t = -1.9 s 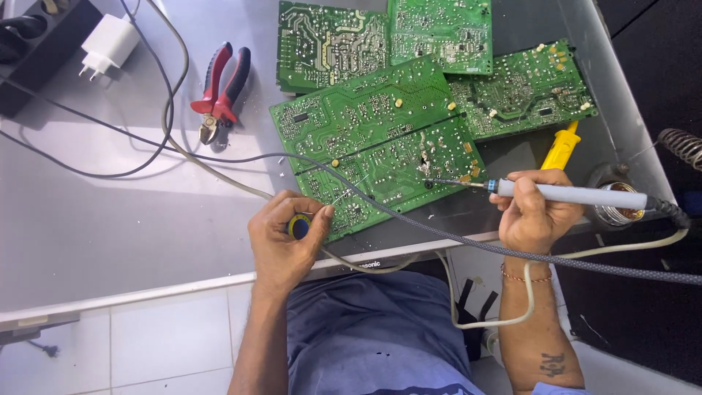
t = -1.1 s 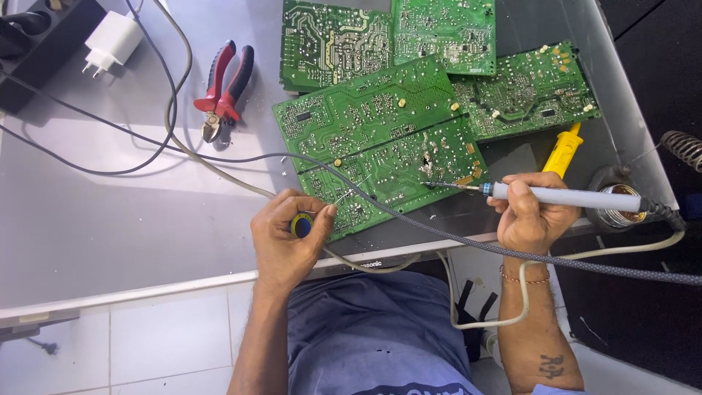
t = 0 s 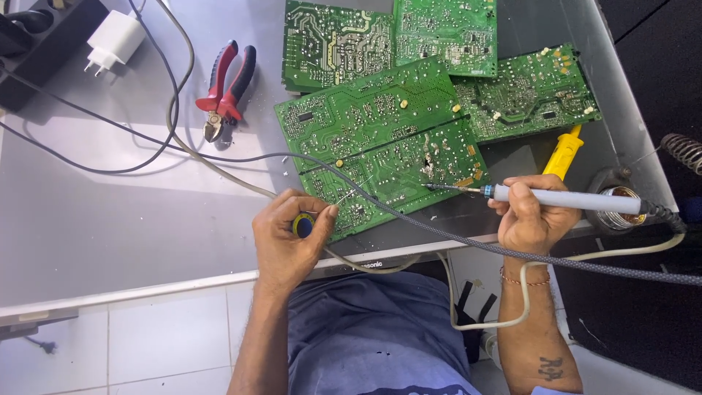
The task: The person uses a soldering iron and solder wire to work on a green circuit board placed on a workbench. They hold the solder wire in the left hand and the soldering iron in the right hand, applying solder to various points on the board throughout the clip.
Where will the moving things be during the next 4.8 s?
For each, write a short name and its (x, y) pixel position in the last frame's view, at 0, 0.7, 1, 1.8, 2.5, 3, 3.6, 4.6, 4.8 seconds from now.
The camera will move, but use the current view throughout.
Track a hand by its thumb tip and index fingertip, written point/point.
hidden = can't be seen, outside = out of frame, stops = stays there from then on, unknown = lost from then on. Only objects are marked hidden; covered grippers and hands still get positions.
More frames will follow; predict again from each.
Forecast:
grey soldering iron: (551, 197) (551, 195) (550, 194) (550, 195) (550, 194) (550, 195) (559, 196) (544, 155) (540, 159)
right hand: (517, 186)/(513, 186) (516, 185)/(512, 183) (515, 185)/(510, 183) (515, 186)/(509, 182) (514, 183)/(509, 180) (515, 185)/(509, 183) (530, 188)/(528, 190) (528, 147)/(513, 150) (527, 153)/(512, 158)

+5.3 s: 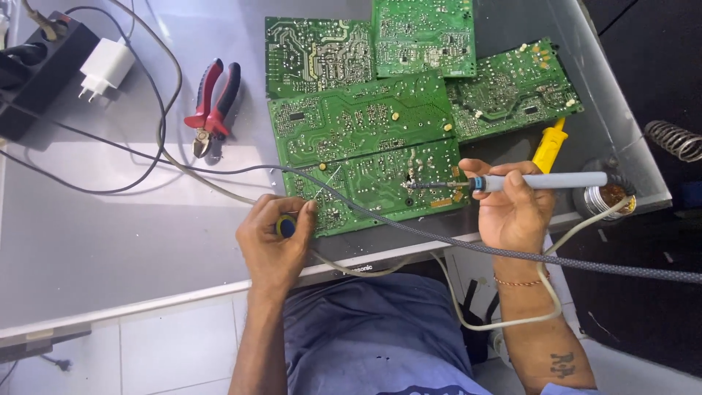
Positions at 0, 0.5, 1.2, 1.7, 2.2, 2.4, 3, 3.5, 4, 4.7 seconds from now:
grey soldering iron: (524, 181) (506, 184) (481, 209) stops
small spool of solder wire: (286, 226) (284, 227) (286, 228) (299, 234) (303, 238) stops
left hand: (313, 201)/(308, 209) (307, 201)/(305, 215) (312, 204)/(306, 214) (328, 222)/(321, 226) (329, 230)/(323, 232) (331, 230)/(324, 232) stops
right hand: (517, 176)/(504, 174) (491, 177)/(484, 178) (450, 201)/(453, 205) (458, 200)/(460, 207) (452, 201)/(458, 203) (453, 201)/(461, 203) (456, 201)/(457, 204) (453, 201)/(452, 203) (453, 200)/(454, 202) (453, 194)/(453, 200)

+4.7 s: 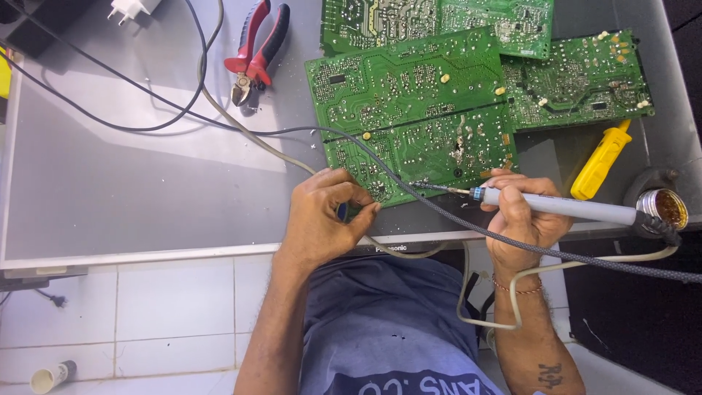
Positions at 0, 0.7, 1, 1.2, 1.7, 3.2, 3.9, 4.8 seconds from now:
grey soldering iron: (540, 203) (540, 203) (540, 204) (540, 204) (541, 204) (556, 201) (523, 183) (508, 189)
small spool of solder wire: (342, 212) (344, 212) (343, 211) (343, 211) (344, 211) (334, 202) (319, 197) (303, 214)
left hand: (378, 206)/(371, 208) (379, 206)/(372, 208) (379, 206)/(372, 208) (380, 207)/(373, 209) (379, 206)/(372, 208) (368, 189)/(359, 199) (349, 179)/(342, 194) (337, 204)/(328, 211)
right hand: (506, 184)/(504, 190) (506, 184)/(505, 191) (507, 187)/(504, 191) (506, 186)/(504, 191) (506, 187)/(505, 193) (528, 192)/(529, 195) (494, 172)/(495, 173) (477, 179)/(480, 181)

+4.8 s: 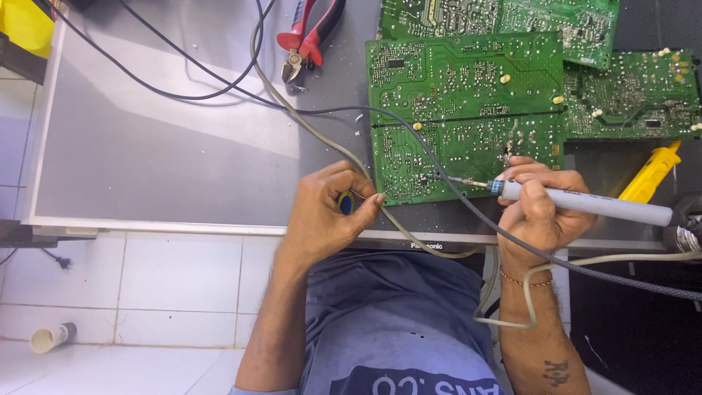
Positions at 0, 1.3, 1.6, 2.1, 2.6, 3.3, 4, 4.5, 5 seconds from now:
right hand: (529, 186)/(532, 188) (519, 184)/(520, 187) (518, 184)/(522, 187) (519, 183)/(520, 186) (519, 182)/(519, 185) (519, 188)/(519, 190) stops

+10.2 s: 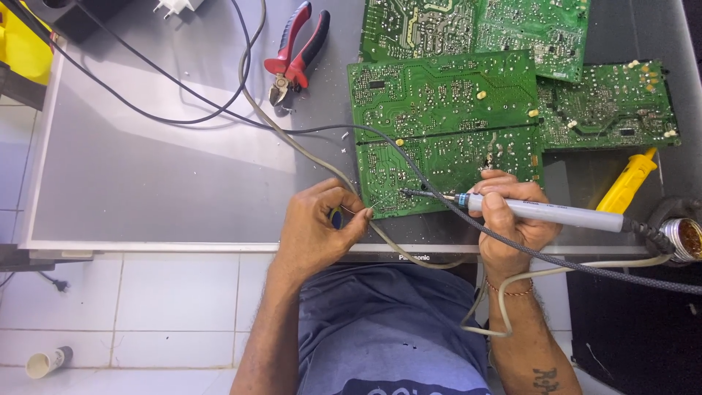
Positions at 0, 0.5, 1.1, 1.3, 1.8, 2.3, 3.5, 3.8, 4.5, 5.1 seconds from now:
grey soldering iron: (525, 208) (525, 209) (526, 208) (527, 208) (540, 207) (546, 233) (542, 236) stops
small spool of solder wire: (336, 218) (337, 218) (336, 218) (335, 218) (327, 215) (331, 215) (347, 234) stops
left hand: (370, 210)/(362, 214) (370, 210)/(362, 214) (371, 209)/(361, 214) (371, 209)/(359, 215) (364, 207)/(352, 216) (367, 206)/(354, 218) (385, 228)/(376, 232) stops
right hand: (488, 193)/(491, 196) (488, 192)/(491, 197) (494, 194)/(496, 197) (495, 194)/(496, 198) (512, 195)/(514, 199) (517, 219)/(518, 221) (512, 221)/(514, 222) stops

